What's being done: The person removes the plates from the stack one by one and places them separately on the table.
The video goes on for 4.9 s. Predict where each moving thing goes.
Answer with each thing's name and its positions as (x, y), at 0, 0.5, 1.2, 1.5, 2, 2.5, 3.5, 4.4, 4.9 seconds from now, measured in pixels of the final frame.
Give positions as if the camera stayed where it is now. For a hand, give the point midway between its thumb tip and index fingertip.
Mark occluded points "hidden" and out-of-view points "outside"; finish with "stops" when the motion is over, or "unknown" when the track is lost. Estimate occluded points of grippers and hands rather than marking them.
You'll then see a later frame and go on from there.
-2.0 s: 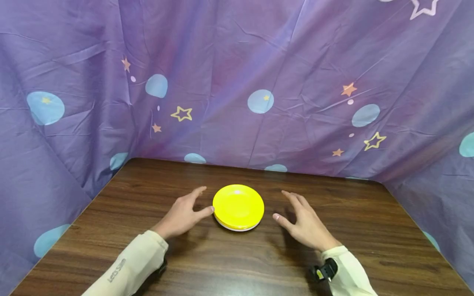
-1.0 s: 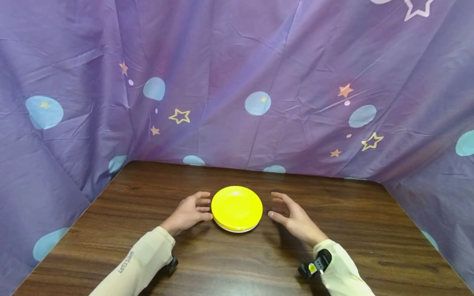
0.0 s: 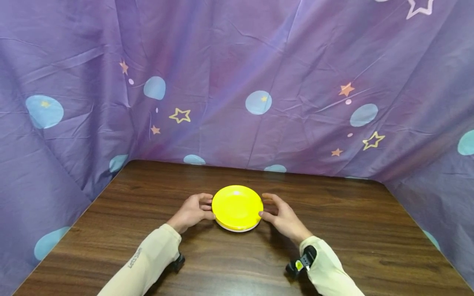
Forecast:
yellow plate: (238, 206) (238, 207) (238, 207) (242, 207) (245, 208) (245, 208) (261, 204) (282, 194) (283, 196)
right hand: (267, 202) (266, 203) (266, 205) (266, 205) (267, 206) (268, 206) (283, 202) (300, 200) (302, 201)

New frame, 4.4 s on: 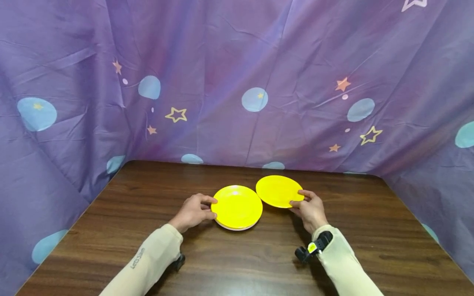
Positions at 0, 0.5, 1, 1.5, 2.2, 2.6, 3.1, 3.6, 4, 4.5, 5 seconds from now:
right hand: (299, 197) (300, 198) (300, 198) (299, 195) (300, 197) (299, 198) (298, 198) (300, 195) (293, 189) (276, 193) (270, 199)

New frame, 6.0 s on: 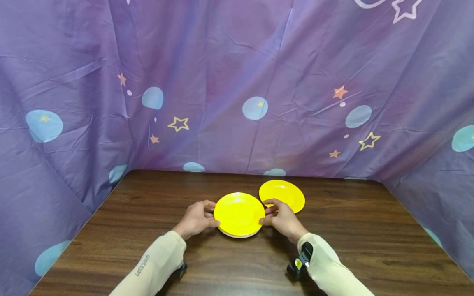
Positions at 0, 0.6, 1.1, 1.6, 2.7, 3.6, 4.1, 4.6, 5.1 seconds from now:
yellow plate: (239, 214) (240, 214) (242, 215) (243, 215) (247, 216) (251, 216) (254, 215) stops
right hand: (267, 211) (268, 212) (267, 211) (267, 211) (267, 212) (272, 211) (274, 209) stops

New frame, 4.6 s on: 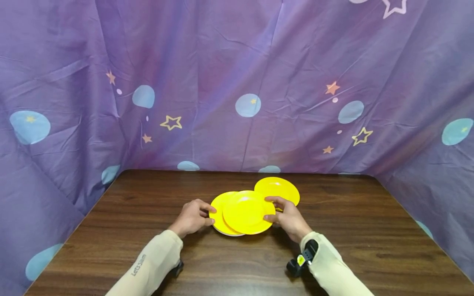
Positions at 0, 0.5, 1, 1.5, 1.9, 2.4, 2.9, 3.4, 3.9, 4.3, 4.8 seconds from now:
yellow plate: (249, 212) (251, 210) (254, 208) (259, 208) (266, 207) (278, 207) (286, 206) (295, 206) (303, 204) (308, 205) (315, 202)
right hand: (270, 206) (272, 205) (274, 203) (279, 203) (287, 201) (298, 202) (306, 202) (314, 202) (321, 202) (326, 205) (333, 203)

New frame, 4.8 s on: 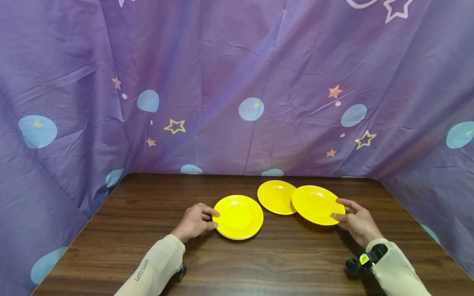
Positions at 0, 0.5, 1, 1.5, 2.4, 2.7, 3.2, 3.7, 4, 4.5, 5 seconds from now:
yellow plate: (318, 206) (323, 201) (330, 199) stops
right hand: (337, 207) (343, 203) (348, 202) (349, 202) (351, 205) (351, 204) (351, 204) (351, 204) (351, 204) (357, 200) (348, 194)

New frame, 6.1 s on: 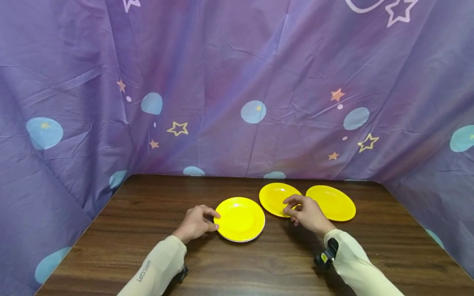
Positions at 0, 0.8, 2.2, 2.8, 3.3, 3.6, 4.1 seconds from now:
left hand: (227, 221) (227, 220) (225, 217) (224, 216) (223, 215) stops
right hand: (290, 205) (270, 215) (266, 218) stops

